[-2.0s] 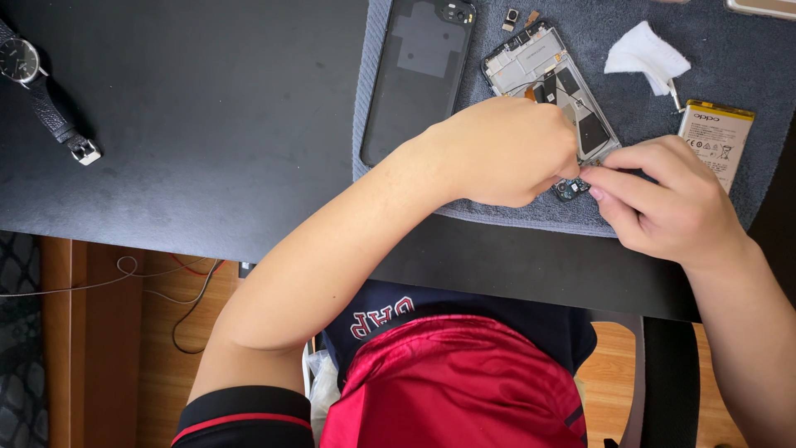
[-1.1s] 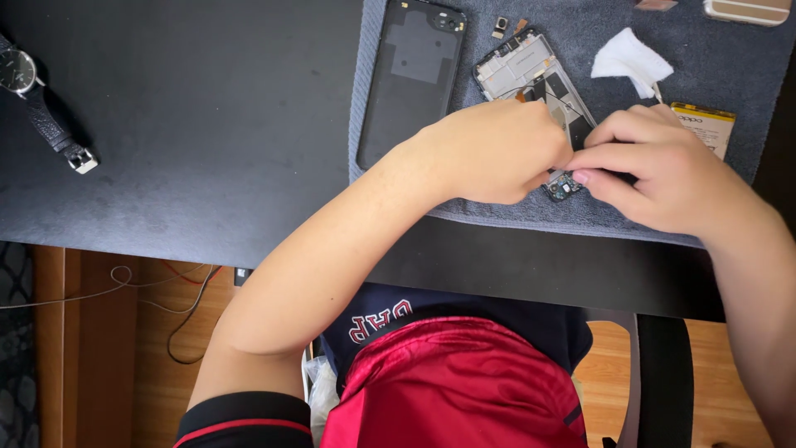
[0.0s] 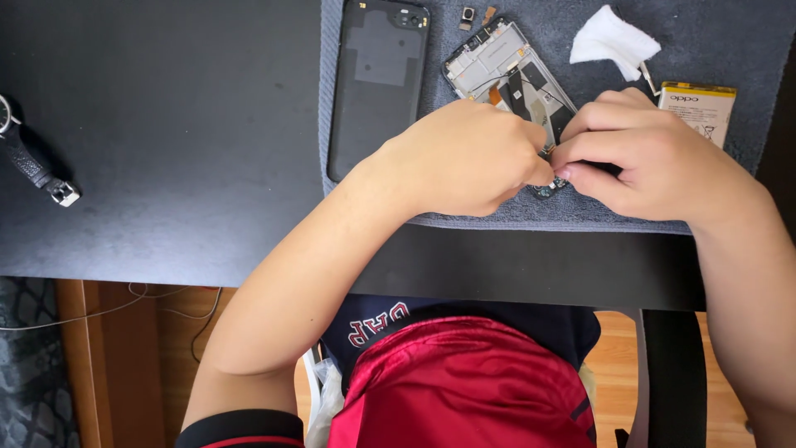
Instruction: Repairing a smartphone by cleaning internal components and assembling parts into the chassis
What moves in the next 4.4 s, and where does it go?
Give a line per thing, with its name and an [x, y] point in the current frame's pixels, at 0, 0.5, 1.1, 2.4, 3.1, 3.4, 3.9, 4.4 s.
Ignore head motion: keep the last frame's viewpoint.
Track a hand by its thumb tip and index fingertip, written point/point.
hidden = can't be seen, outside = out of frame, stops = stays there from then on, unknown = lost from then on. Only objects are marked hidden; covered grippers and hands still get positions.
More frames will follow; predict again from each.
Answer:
left hand: [518, 169]/[530, 184] [508, 172]/[515, 181] [515, 173]/[505, 179] [507, 174]/[518, 183] [511, 170]/[519, 175] [502, 168]/[503, 170] [509, 156]/[507, 154] [504, 134]/[493, 133]
right hand: [563, 163]/[557, 173] [561, 163]/[556, 170] [561, 165]/[555, 170] [559, 167]/[557, 169] [564, 163]/[562, 172] [565, 175]/[553, 186] [593, 137]/[584, 133] [593, 151]/[580, 147]

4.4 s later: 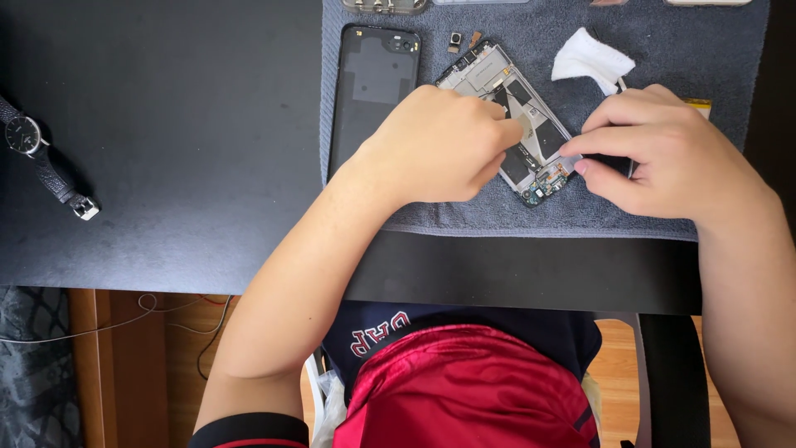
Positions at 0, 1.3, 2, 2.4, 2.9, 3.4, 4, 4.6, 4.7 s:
left hand: [493, 147]/[482, 146] [506, 178]/[497, 178] [503, 176]/[499, 180] [503, 175]/[503, 185] [500, 177]/[495, 181] [495, 177]/[504, 179] [499, 174]/[516, 176] [503, 176]/[513, 179] [504, 177]/[509, 179]
right hand: [578, 161]/[565, 158] [571, 171]/[554, 180] [573, 169]/[550, 182] [568, 170]/[552, 185] [550, 170]/[549, 171] [549, 177]/[552, 177] [544, 179]/[563, 168] stops

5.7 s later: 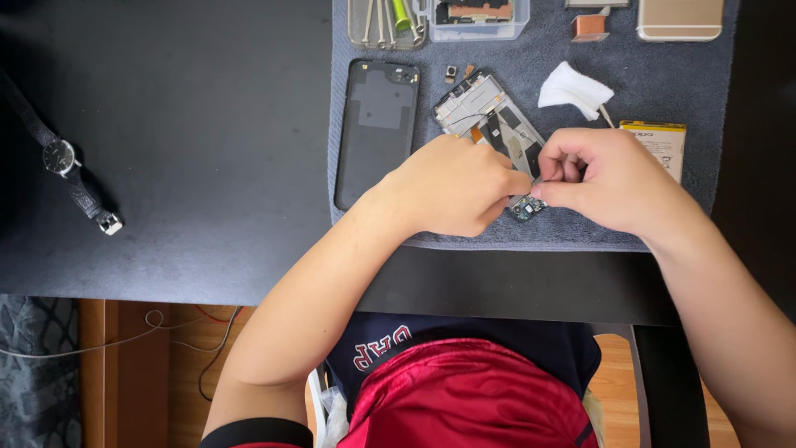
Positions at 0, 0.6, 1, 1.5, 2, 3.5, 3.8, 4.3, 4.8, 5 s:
open smartphone chassis: [500, 141] [501, 142] [506, 143] [510, 156] [507, 161] [496, 165] stops
white cleaning wipe: [575, 88] [575, 88] [575, 88] [566, 95] [567, 170] [559, 168] [558, 167] [557, 160] [555, 151] [555, 146]
left hand: [495, 194]/[504, 195] [499, 196]/[495, 193] [485, 188]/[477, 187] [514, 192]/[500, 197] [504, 212]/[535, 121] [513, 207]/[499, 129] stops
right hand: [534, 196]/[548, 187] [556, 174]/[567, 168] [615, 109]/[618, 105] [574, 126]/[575, 112] [587, 168]/[568, 172] [573, 183]/[561, 180] [571, 186]/[563, 179] [574, 173]/[556, 175] [571, 162]/[557, 166] [569, 156]/[559, 162]

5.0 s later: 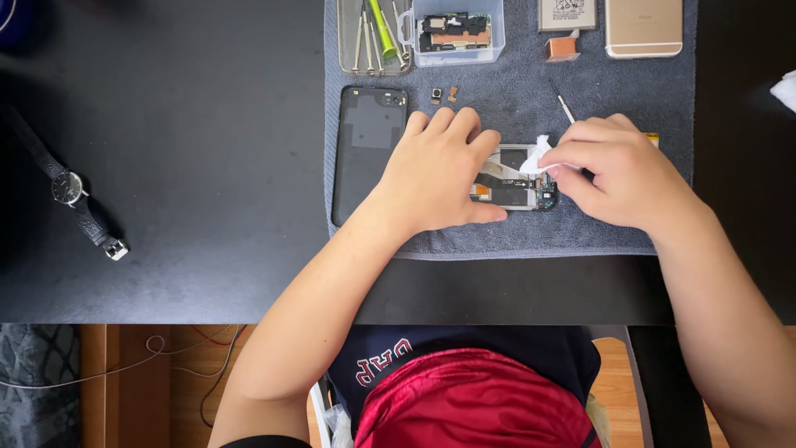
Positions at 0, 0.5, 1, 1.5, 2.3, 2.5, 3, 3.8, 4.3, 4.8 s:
white cleaning wipe: [539, 158] [557, 155] [545, 177] [575, 160] [546, 159] [543, 159] [541, 157] [539, 173] [544, 184] [545, 203]
right hand: [552, 167]/[544, 173] [575, 158]/[564, 163] [563, 185]/[549, 191] [590, 167]/[580, 167] [564, 164]/[553, 166] [559, 167]/[545, 169] [559, 164]/[544, 164] [558, 171]/[544, 181] [565, 182]/[550, 192] [562, 200]/[550, 214]

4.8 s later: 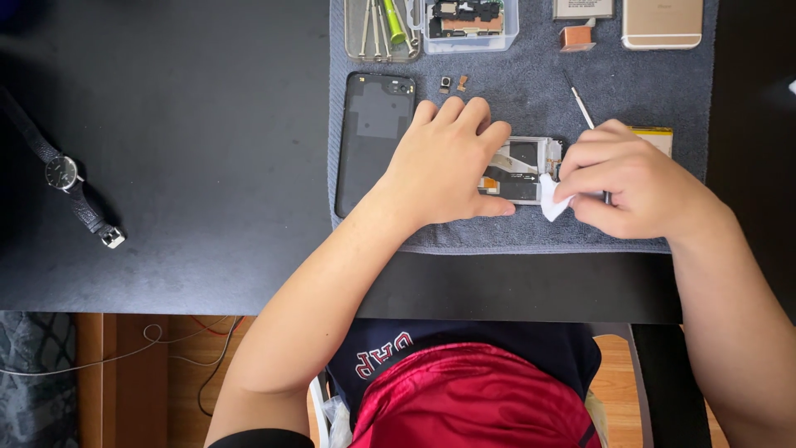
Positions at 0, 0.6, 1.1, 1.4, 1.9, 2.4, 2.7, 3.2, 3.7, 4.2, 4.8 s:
white cleaning wipe: [553, 198] [556, 182] [621, 83] [614, 78] stops
black speaker module: [468, 10] [468, 10] [468, 10] [468, 10] [468, 10] [468, 10] [468, 10] [463, 16] [460, 4] [542, 102] [544, 135]
left hand: [511, 214]/[495, 138] [505, 214]/[494, 138] [492, 218]/[495, 144] [477, 227]/[499, 135] [495, 209]/[497, 122] [397, 76]/[392, 87] [397, 79]/[388, 95] [388, 84]/[391, 91] [401, 78]/[398, 87] [529, 157]/[521, 46] [543, 186]/[541, 92]
right hand: [572, 194]/[559, 209] [577, 184]/[559, 190] [626, 110]/[637, 74] [662, 89]/[673, 55] [588, 130]/[588, 128] [602, 123]/[600, 123] [555, 127]/[553, 129] [485, 26]/[484, 19] [487, 18]/[492, 18] [542, 135]/[556, 140] [604, 105]/[604, 109]

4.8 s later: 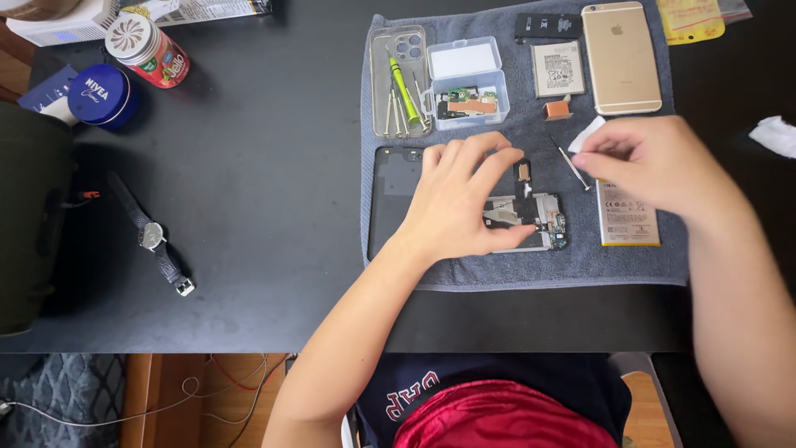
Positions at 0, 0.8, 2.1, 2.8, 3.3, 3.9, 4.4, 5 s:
white cleaning wipe: [588, 133] [595, 140] [522, 179] [519, 181] [517, 184] [521, 178] [526, 183] [524, 189]
left hand: [531, 230]/[518, 159] [525, 232]/[515, 162] [516, 234]/[515, 161] [511, 232]/[510, 162] [510, 234]/[511, 163] [508, 232]/[510, 161] [520, 232]/[520, 157] [520, 220]/[515, 150]
right hand: [577, 162]/[578, 165] [601, 164]/[606, 159] [530, 190]/[520, 184] [537, 185]/[515, 187] [538, 185]/[517, 190] [538, 179]/[519, 182] [540, 186]/[525, 190] [548, 186]/[523, 191]

